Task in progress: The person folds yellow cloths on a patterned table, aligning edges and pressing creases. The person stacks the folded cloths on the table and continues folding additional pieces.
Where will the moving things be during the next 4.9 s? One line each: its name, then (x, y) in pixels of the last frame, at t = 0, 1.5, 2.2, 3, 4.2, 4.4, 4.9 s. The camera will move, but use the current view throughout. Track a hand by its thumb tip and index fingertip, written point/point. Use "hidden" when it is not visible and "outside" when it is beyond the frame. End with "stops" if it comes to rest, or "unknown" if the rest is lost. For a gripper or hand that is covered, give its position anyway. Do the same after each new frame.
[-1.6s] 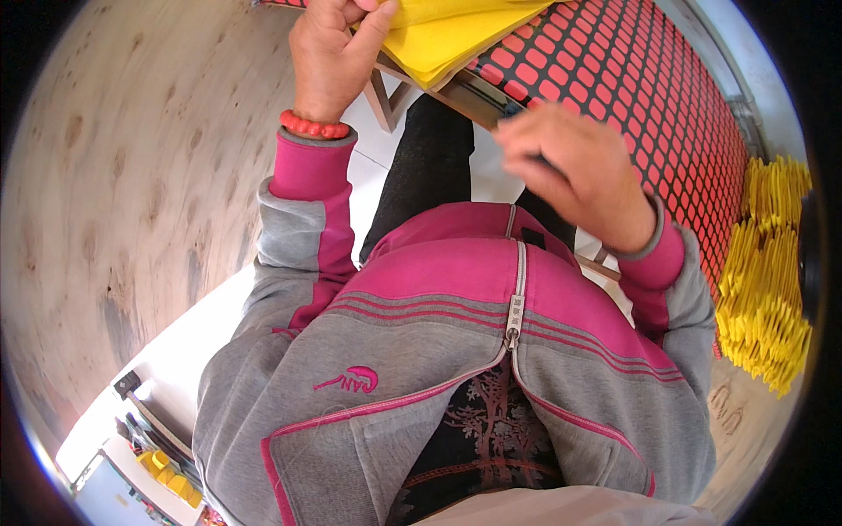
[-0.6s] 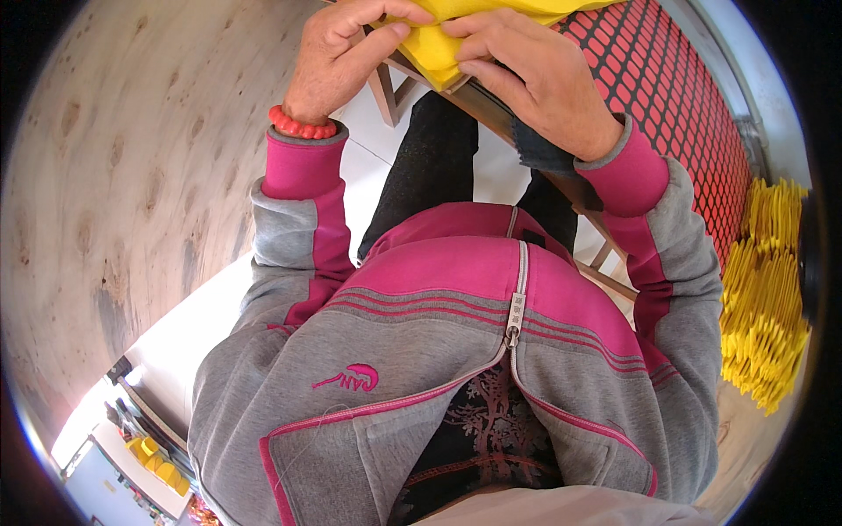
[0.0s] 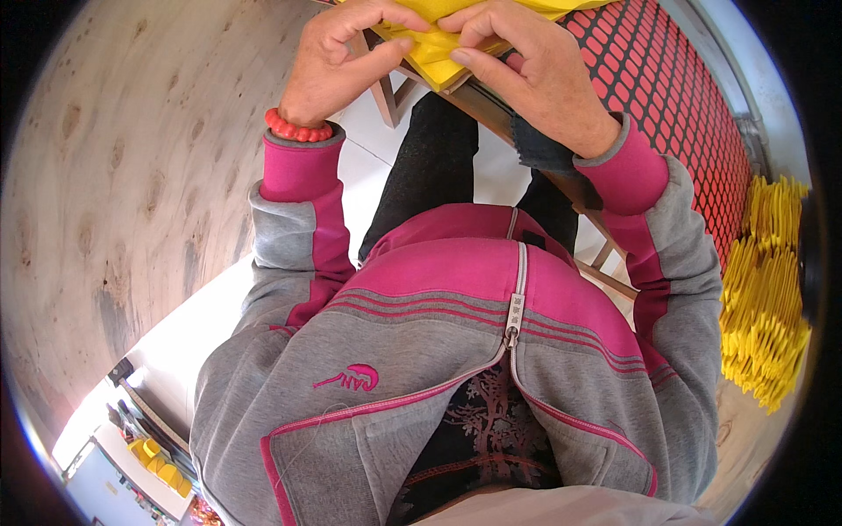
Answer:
yellow cloth: (441, 8) (454, 16) outside (438, 8) (434, 10) (429, 7) (429, 4)
left hand: (410, 39)/(412, 30) (405, 17)/(401, 21) (384, 8)/(384, 1) (400, 8)/(395, 15) (400, 29)/(399, 25) (375, 37)/(381, 20) (401, 44)/(400, 24)
right hand: (464, 58)/(471, 47) (478, 193)/(475, 168) (544, 160)/(552, 151) (477, 54)/(477, 41) stops

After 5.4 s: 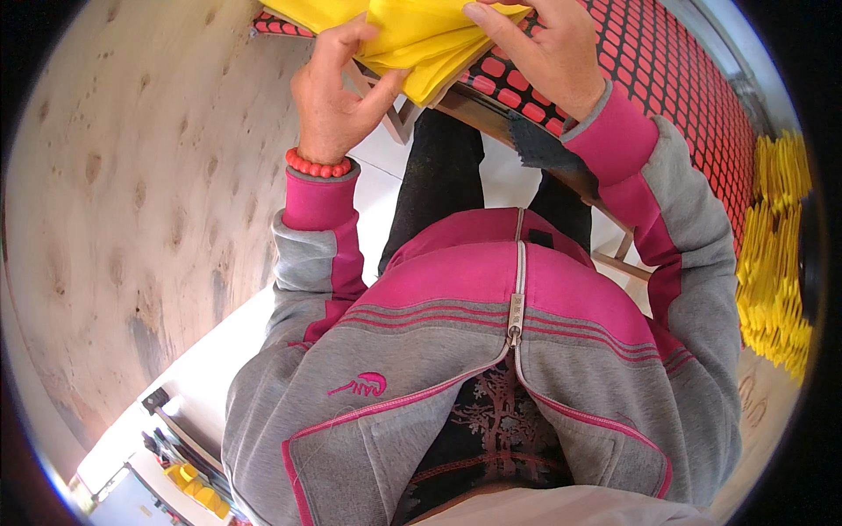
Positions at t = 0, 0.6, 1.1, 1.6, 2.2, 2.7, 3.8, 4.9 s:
yellow cloth: (414, 13) outside outside outside (640, 112) (645, 108) (655, 119) (672, 117)
left hand: (399, 59)/(381, 30) (381, 62)/(409, 32) outside (597, 77)/(628, 74) (682, 138)/(679, 128) (642, 67)/(636, 24) (651, 86)/(654, 54) (651, 87)/(648, 51)
right hand: (480, 11)/outside outside (586, 9)/(559, 10) outside (702, 112)/(695, 105) (712, 80)/(702, 83) (704, 91)/(704, 82) (726, 126)/(720, 130)

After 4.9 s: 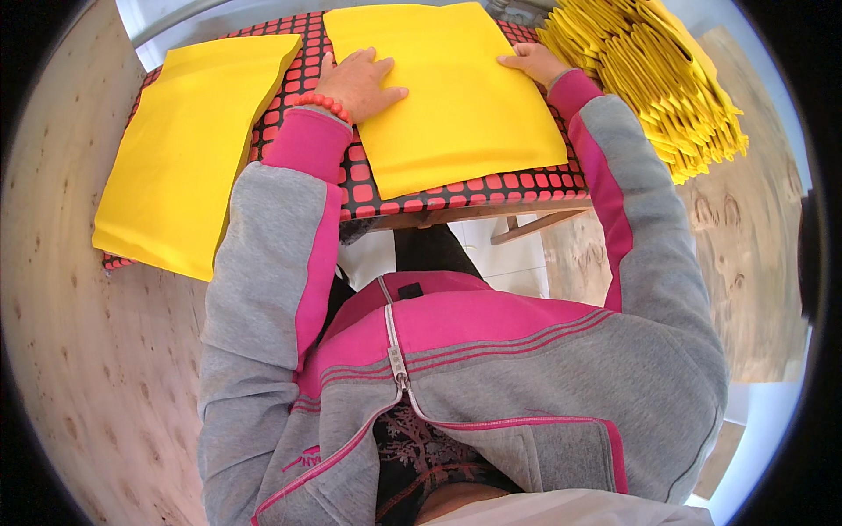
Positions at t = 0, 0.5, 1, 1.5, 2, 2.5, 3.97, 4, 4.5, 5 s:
right hand: (500, 54)/(499, 61) (537, 53)/(527, 72) (528, 82)/(524, 88) (525, 89)/(525, 83) (551, 117)/(557, 126) (543, 126)/(553, 132) (487, 21)/(483, 29) (486, 20)/(482, 28) (481, 17)/(489, 20) (489, 46)/(497, 41)

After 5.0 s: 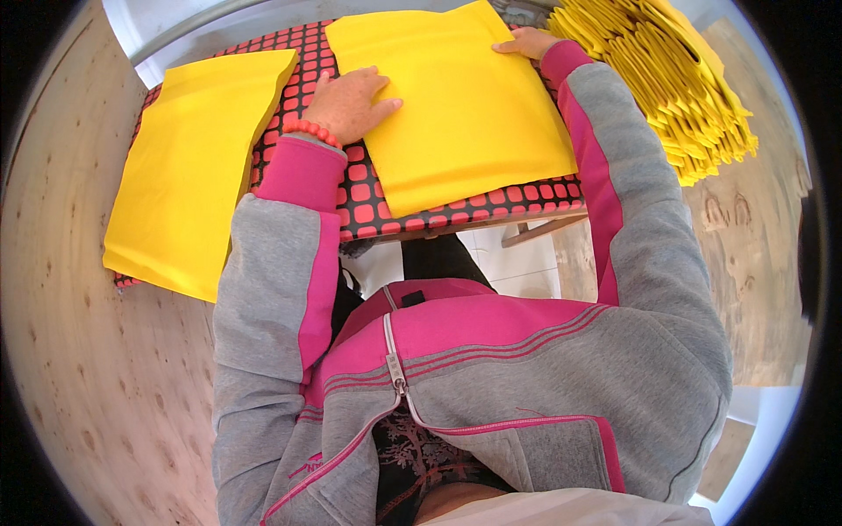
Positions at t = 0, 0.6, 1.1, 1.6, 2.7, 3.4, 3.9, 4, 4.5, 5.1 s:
yellow cloth: (447, 103) (460, 109) (455, 111) (463, 110) (460, 108) (460, 103) (428, 72) (427, 70) (446, 119) (458, 137)
left hand: (392, 102)/(378, 80) (392, 100)/(380, 76) (392, 96)/(378, 73) (399, 99)/(382, 74) (399, 106)/(383, 79) (395, 109)/(381, 81) (426, 139)/(410, 95) (466, 169)/(458, 119) (447, 162)/(443, 160) (416, 187)/(422, 183)
right hand: (492, 49)/(500, 43) (523, 85)/(520, 88) (537, 116)/(531, 115) (544, 123)/(547, 123) (539, 96)/(532, 104) (504, 58)/(513, 55) (516, 58)/(512, 57) (518, 69)/(512, 66) (534, 139)/(517, 136) (501, 199)/(493, 166)

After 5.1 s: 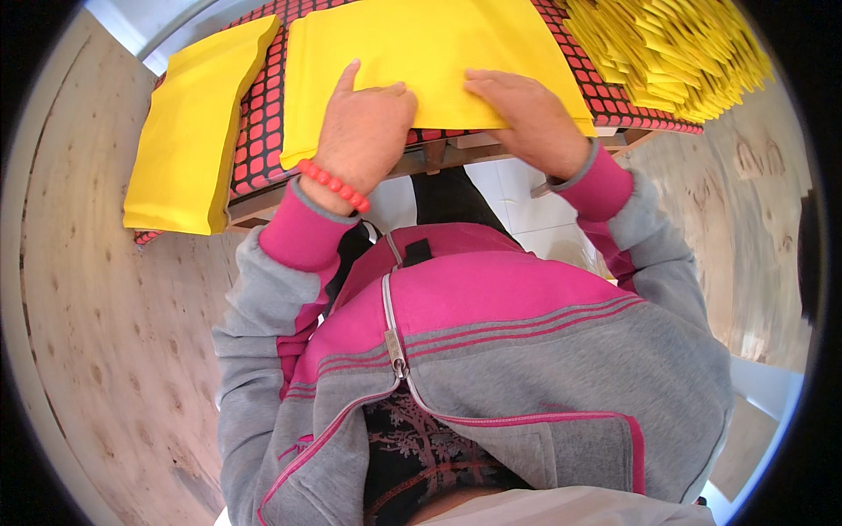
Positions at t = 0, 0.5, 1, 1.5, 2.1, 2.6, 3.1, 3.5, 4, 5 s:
yellow cloth: (428, 59) (422, 45) (421, 38) (415, 42) (420, 42) (420, 44) (420, 44) (421, 44) (419, 46) (420, 36)
left hand: (390, 111)/(398, 108) (310, 119)/(315, 111) (294, 70)/(294, 68) (298, 71)/(287, 79) (290, 74)/(282, 82) (289, 73)/(279, 80) (288, 75)/(279, 83) (288, 75)/(278, 83) (298, 74)/(290, 61) (450, 119)/(436, 63)
right hand: (489, 119)/(471, 84) (566, 87)/(554, 73) (550, 44)/(545, 39) (544, 44)/(552, 42) (538, 40)/(547, 27) (540, 42)/(548, 28) (548, 47)/(554, 33) (545, 46)/(553, 28) (545, 46)/(550, 27) (418, 113)/(420, 70)

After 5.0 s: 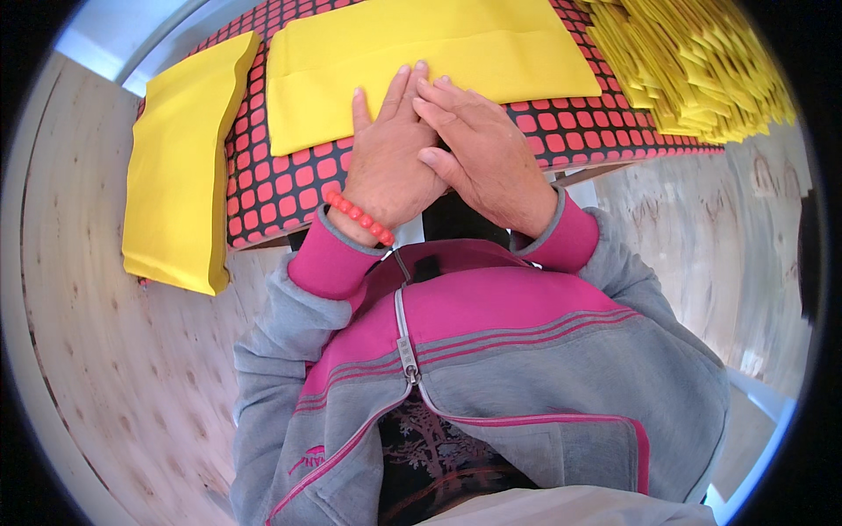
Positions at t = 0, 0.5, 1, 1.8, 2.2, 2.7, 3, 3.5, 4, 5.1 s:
yellow cloth: (421, 55) (421, 55) (421, 55) (412, 52) (411, 45) (421, 112) (404, 160) (413, 200) (423, 112) (406, 97)
left hand: (460, 152)/(442, 85) (364, 145)/(322, 94) (425, 151)/(395, 87) (314, 129)/(320, 103) (296, 112)/(308, 96) (416, 185)/(451, 182) (407, 204)/(420, 177) (338, 221)/(360, 184) (338, 94)/(356, 65) (297, 164)/(294, 153)
right hand: (425, 155)/(425, 102) (520, 138)/(554, 88) (486, 131)/(505, 80) (560, 106)/(586, 72) (573, 98)/(564, 74) (500, 219)/(508, 219) (476, 303)/(469, 266) (497, 179)/(487, 169) (405, 184)/(397, 167) (555, 118)/(542, 87)

